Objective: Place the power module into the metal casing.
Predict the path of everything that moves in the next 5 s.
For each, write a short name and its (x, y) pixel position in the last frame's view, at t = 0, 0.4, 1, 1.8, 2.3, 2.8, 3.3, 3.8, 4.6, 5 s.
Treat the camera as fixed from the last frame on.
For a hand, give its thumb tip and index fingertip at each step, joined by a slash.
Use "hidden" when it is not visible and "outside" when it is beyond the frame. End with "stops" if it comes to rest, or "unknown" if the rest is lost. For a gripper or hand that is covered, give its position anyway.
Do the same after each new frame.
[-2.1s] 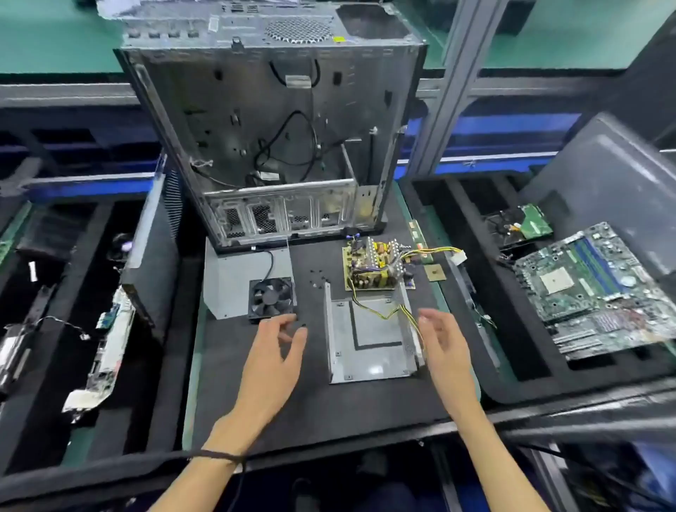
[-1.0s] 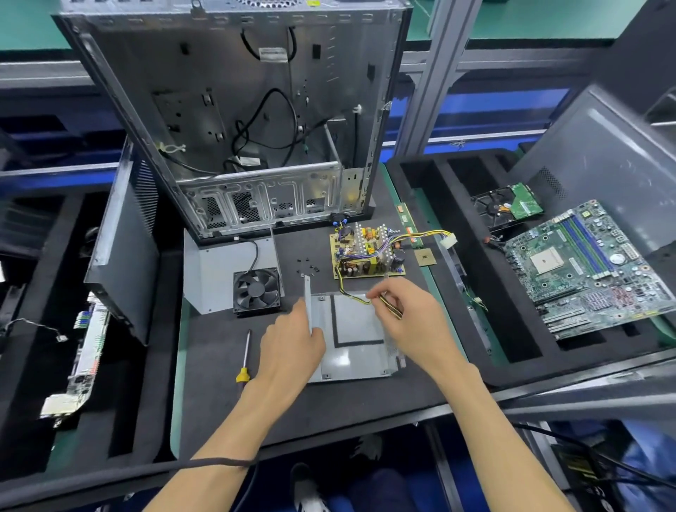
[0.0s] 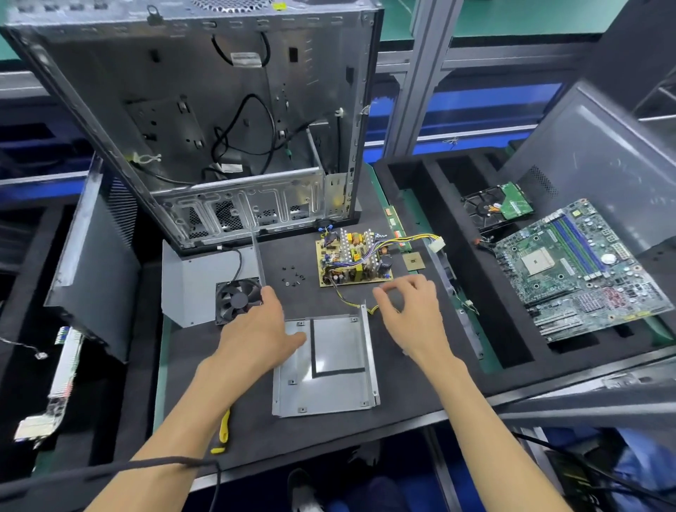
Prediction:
gray metal power supply casing: (327, 362) (319, 371) (324, 374) (309, 372) (305, 373) (307, 365) (309, 358) stops
yellow and black screwdriver: (224, 424) (224, 424) (224, 424) (224, 424) (224, 424) (217, 418) stops
left hand: (302, 327)/(270, 304) (262, 357)/(267, 353) (289, 316)/(302, 296) (262, 356)/(253, 331) (268, 339)/(253, 321) unknown
right hand: (378, 289)/(378, 292) (353, 298)/(359, 315) (325, 311)/(314, 298) (355, 361)/(358, 368) (350, 370)/(350, 370) unknown

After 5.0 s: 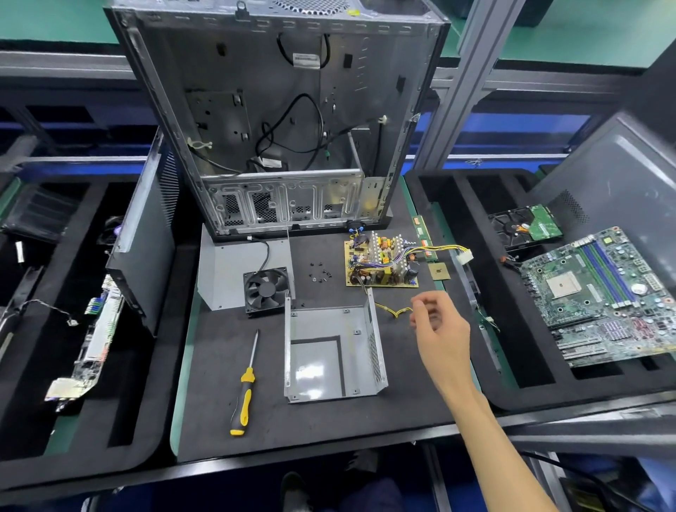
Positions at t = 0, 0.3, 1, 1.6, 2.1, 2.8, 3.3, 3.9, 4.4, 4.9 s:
power module circuit board with wires: (380, 261) (380, 261) (381, 262) (382, 253) (394, 232) (354, 264) (343, 267) (329, 286) (351, 303) (358, 283)

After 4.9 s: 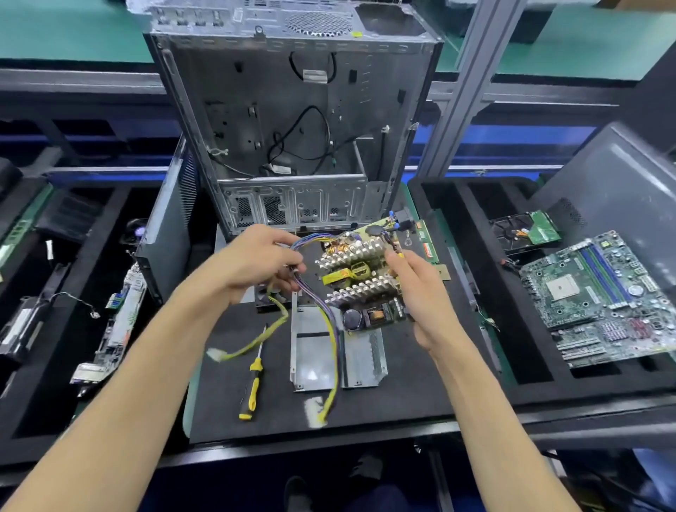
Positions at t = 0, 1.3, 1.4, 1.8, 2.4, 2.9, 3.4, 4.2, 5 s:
power module circuit board with wires: (360, 278) (323, 326) (325, 331) (322, 315) (343, 299) (333, 304) (333, 324) (338, 336) (335, 330)
left hand: (296, 260)/(305, 258) (299, 283)/(293, 296) (307, 287)/(290, 301) (297, 273)/(289, 287) (313, 269)/(310, 278) (303, 269)/(315, 252) (280, 289)/(308, 286) (306, 287)/(317, 287) (300, 277)/(305, 278)
right hand: (386, 251)/(373, 266) (376, 288)/(375, 278) (371, 294)/(371, 275) (367, 297)/(365, 264) (356, 260)/(353, 263) (347, 269)/(351, 268) (354, 276)/(365, 278) (354, 281)/(369, 300) (345, 283)/(351, 292)

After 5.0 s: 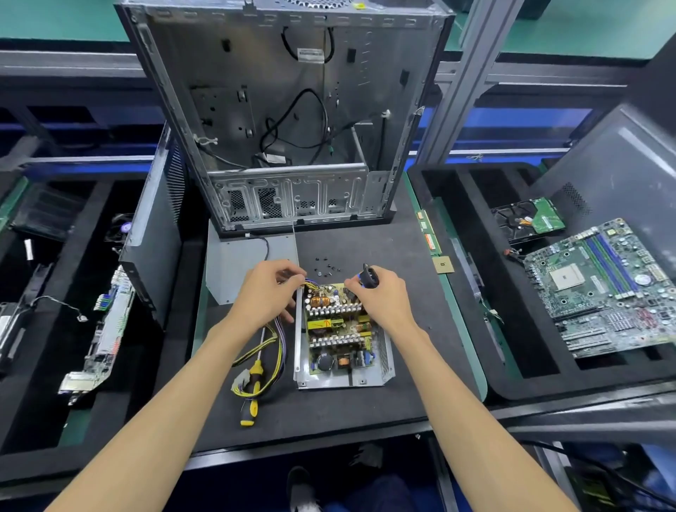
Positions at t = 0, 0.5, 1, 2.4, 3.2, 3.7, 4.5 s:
gray metal power supply casing: (344, 375) (344, 375) (344, 375) (376, 360) stops
power module circuit board with wires: (338, 329) (336, 329) (338, 332) (338, 348) stops
left hand: (299, 275)/(305, 276) (291, 277)/(291, 281) (285, 280)/(293, 284) (337, 349)/(339, 311) (338, 351)/(339, 314) (336, 350)/(338, 314) (337, 351)/(344, 307)
right hand: (347, 280)/(354, 289) (352, 279)/(358, 289) (376, 264)/(359, 275) (379, 292)/(371, 281) stops

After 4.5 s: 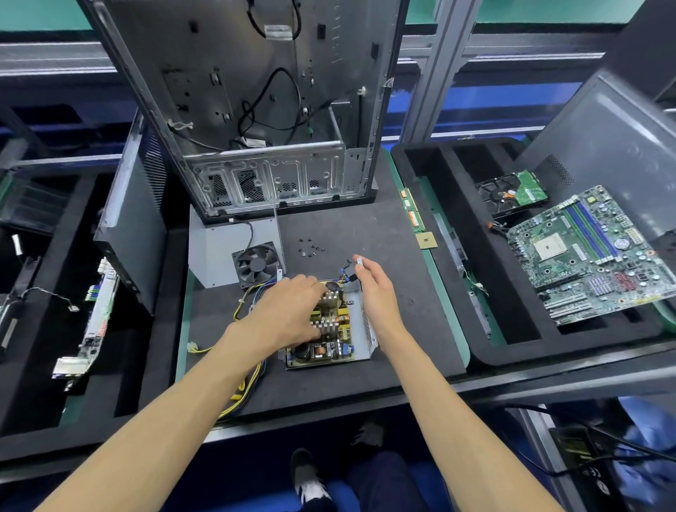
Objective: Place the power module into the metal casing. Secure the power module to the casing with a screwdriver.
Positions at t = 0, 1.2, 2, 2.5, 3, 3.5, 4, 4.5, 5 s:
gray metal power supply casing: (359, 333) (369, 322) (373, 312) stops
yellow and black screwdriver: (241, 386) (241, 386) (240, 372) (221, 323) (289, 221) (383, 223) (385, 214) (387, 216) (399, 222)
left hand: (321, 326)/(326, 284) (308, 302)/(293, 330) (252, 356)/(221, 344) (228, 313)/(198, 320) (293, 237)/(296, 226) (299, 236)/(312, 237) (305, 244)/(312, 246) (305, 243)/(308, 242) (306, 229)/(314, 232)
right hand: (359, 267)/(353, 258) (367, 268)/(368, 255) (273, 262)/(263, 268) (266, 267)/(256, 273) (273, 254)/(271, 246) (389, 212)/(373, 226) (388, 206)/(372, 218) (392, 208)/(376, 221) (404, 212)/(387, 227)

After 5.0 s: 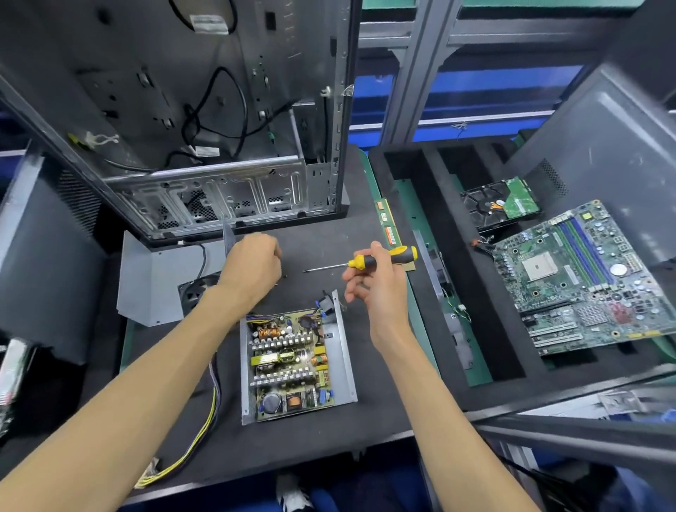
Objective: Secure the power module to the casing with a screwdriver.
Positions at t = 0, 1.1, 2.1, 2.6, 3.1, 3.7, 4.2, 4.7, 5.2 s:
yellow and black screwdriver: (363, 261) (358, 352) (179, 444) outside outside outside outside outside outside
small black screw: hidden (292, 334) (116, 417) outside outside outside outside outside outside
left hand: (264, 257)/(274, 259) (283, 340)/(287, 334) (107, 427)/(111, 413) outside outside outside outside outside outside
right hand: (372, 245)/(351, 262) (377, 318)/(352, 334) (224, 368)/(193, 400) outside outside outside outside outside outside

